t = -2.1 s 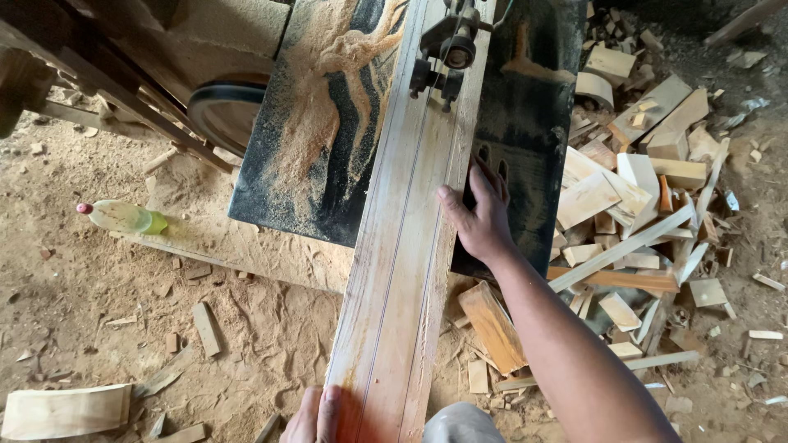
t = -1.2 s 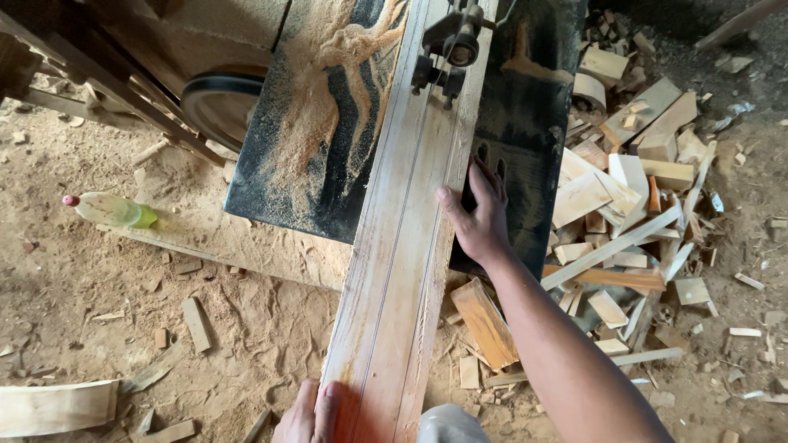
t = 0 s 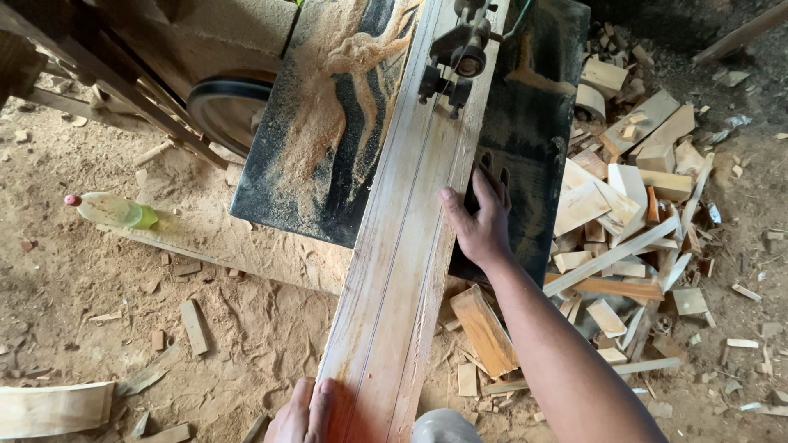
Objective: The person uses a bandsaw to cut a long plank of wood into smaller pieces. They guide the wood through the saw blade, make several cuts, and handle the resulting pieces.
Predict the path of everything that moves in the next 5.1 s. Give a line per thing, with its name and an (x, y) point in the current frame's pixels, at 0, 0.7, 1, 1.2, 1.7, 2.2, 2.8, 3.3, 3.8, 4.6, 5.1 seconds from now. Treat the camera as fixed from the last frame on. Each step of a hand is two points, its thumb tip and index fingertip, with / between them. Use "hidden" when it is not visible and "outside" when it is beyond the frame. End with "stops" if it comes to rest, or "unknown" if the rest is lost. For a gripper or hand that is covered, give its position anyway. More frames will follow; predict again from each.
long pale wooden plank with marked lines: (408, 219) (407, 215) (408, 214) (408, 212) (407, 211) (409, 212) (406, 223) (399, 222) (395, 224) (403, 227) (396, 235)
left hand: (323, 383)/(321, 385) (324, 378)/(323, 382) (323, 375)/(322, 382) (325, 375)/(323, 378) (325, 369)/(320, 375) (325, 363)/(319, 371) (330, 365)/(323, 364) (329, 367)/(316, 329) (316, 357)/(309, 312) (321, 371)/(312, 327) (319, 383)/(313, 337)
right hand: (446, 192)/(453, 168) (444, 185)/(452, 165) (445, 183)/(449, 167) (445, 182)/(451, 162) (444, 177)/(453, 163) (446, 175)/(453, 159) (445, 198)/(465, 175) (425, 245)/(443, 215) (419, 252)/(441, 223) (401, 387)/(417, 350) (395, 391)/(413, 354)

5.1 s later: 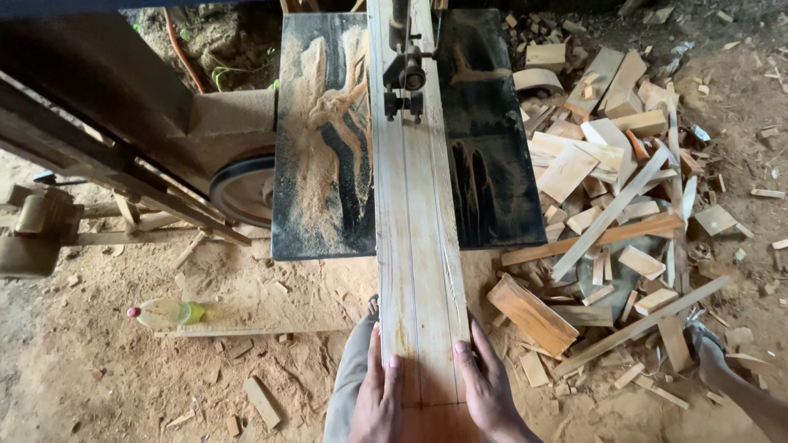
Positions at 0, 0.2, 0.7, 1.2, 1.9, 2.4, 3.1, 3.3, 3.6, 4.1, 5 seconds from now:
long pale wooden plank with marked lines: (415, 217) (415, 216) (416, 213) (416, 211) (415, 208) (416, 207) (416, 204) (416, 203) (416, 203) (417, 199) (415, 196)
left hand: (393, 359)/(374, 326) (395, 357)/(375, 323) (393, 350)/(373, 317) (393, 345)/(373, 314) (394, 341)/(373, 310) (394, 336)/(374, 306) (395, 331)/(374, 300) (395, 330)/(374, 299) (395, 328)/(375, 298) (397, 322)/(376, 292) (394, 313)/(375, 286)
right hand: (460, 346)/(465, 314) (459, 345)/(464, 312) (459, 339)/(464, 306) (459, 334)/(464, 303) (460, 328)/(465, 298) (459, 326)/(466, 296) (460, 320)/(467, 289) (460, 318)/(467, 287) (459, 315)/(465, 284) (461, 309)/(469, 279) (459, 300)/(464, 273)

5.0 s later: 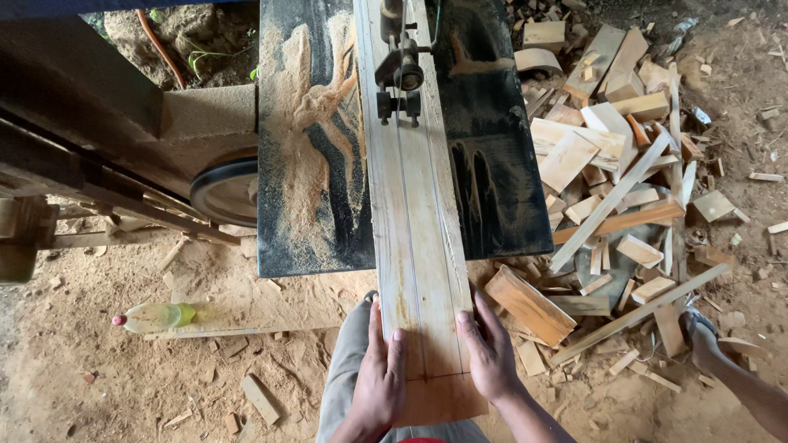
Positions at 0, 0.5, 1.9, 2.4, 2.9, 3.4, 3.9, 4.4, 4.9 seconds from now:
long pale wooden plank with marked lines: (412, 204) (412, 200) (414, 196) (412, 192) (419, 192) (416, 192) (410, 193) (409, 186) (408, 185)
left hand: (397, 334)/(375, 302) (395, 327)/(372, 296) (395, 312)/(370, 284) (394, 310)/(370, 283) (400, 305)/(376, 275) (402, 304)/(375, 277) (394, 303)/(371, 274) (394, 302)/(369, 274) (393, 297)/(368, 268)
right hand: (464, 315)/(467, 283) (461, 308)/(463, 278) (459, 296)/(459, 265) (458, 291)/(461, 260) (469, 288)/(470, 267) (471, 284)/(471, 260) (452, 324)/(475, 281) (451, 389)/(460, 318) (452, 382)/(459, 312)

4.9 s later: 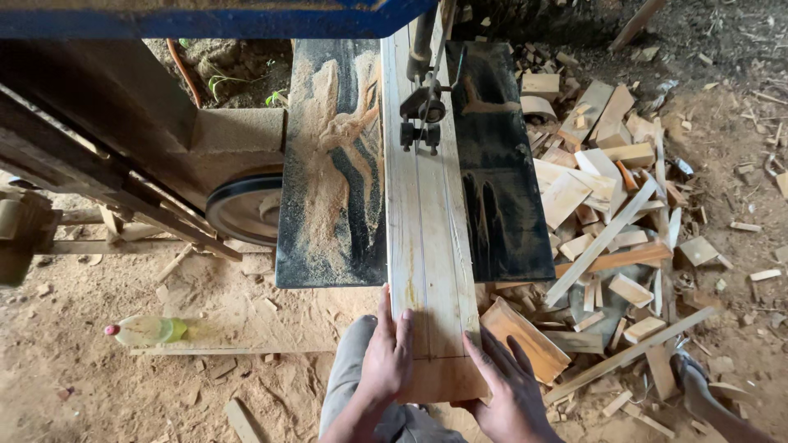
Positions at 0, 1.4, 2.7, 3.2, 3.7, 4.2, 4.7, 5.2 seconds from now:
long pale wooden plank with marked lines: (426, 209) (427, 201) (428, 199) (429, 197) stops
left hand: (405, 314)/(381, 285) (406, 300)/(380, 273) (409, 286)/(383, 261) (408, 281)/(382, 257) (410, 278)/(382, 253) (397, 366)/(399, 280) stops
right hand: (456, 402)/(468, 333) (454, 384)/(468, 316) (455, 374)/(467, 305) (452, 368)/(463, 293) (454, 362)/(462, 289) (459, 355)/(462, 286) (467, 352)/(463, 285) (469, 349)/(463, 282)

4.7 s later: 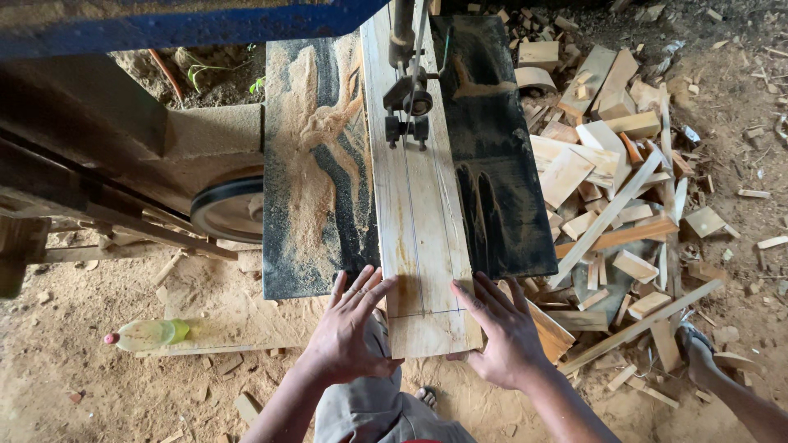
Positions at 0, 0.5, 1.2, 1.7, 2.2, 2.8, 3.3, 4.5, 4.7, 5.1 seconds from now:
long pale wooden plank with marked lines: (416, 187) (415, 186) (414, 183) (413, 179) (415, 177) (414, 174) (416, 171) (413, 160) stops
left hand: (392, 366)/(390, 277) (392, 362)/(391, 274) (395, 356)/(388, 275) (391, 347)/(387, 269) (396, 341)/(388, 262) (394, 335)/(390, 257) (397, 332)/(391, 250) (395, 312)/(388, 231) (394, 307)/(388, 229) (393, 301)/(387, 223)
right hand: (465, 347)/(456, 281) (466, 344)/(456, 278) (464, 340)/(463, 283) (474, 330)/(460, 275) (471, 324)/(459, 269) (475, 315)/(461, 261) (470, 310)/(463, 257) (466, 290)/(460, 237) (457, 291)/(459, 235) (454, 285)/(459, 228)

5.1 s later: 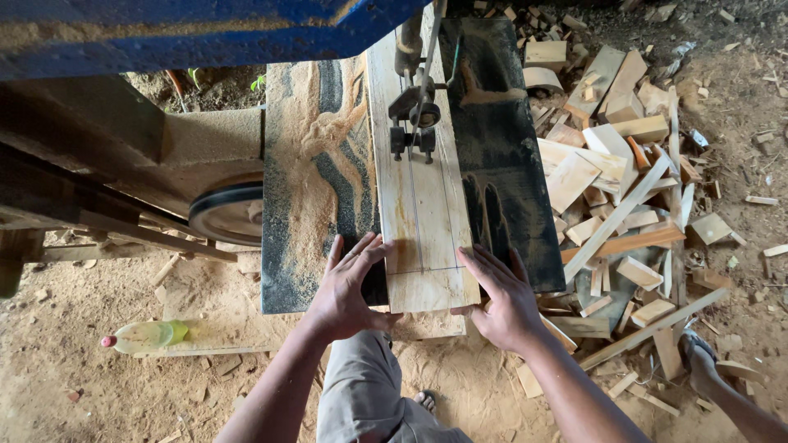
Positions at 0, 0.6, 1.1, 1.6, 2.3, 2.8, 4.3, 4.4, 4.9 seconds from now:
long pale wooden plank with marked lines: (416, 172) (416, 170) (417, 167) (416, 164) (415, 162) (415, 159) (415, 152) stops
left hand: (394, 322)/(389, 242) (394, 316)/(389, 236) (395, 308)/(389, 231) (395, 302)/(386, 225) (395, 295)/(387, 217) (397, 292)/(385, 214) (394, 277)/(385, 199) stops
right hand: (456, 305)/(462, 249) (467, 296)/(462, 242) (460, 291)/(463, 237) (456, 288)/(461, 230) (450, 285)/(460, 226) (450, 280)/(459, 220) (449, 266)/(458, 206) (449, 265)/(460, 204) (449, 259)/(459, 199)

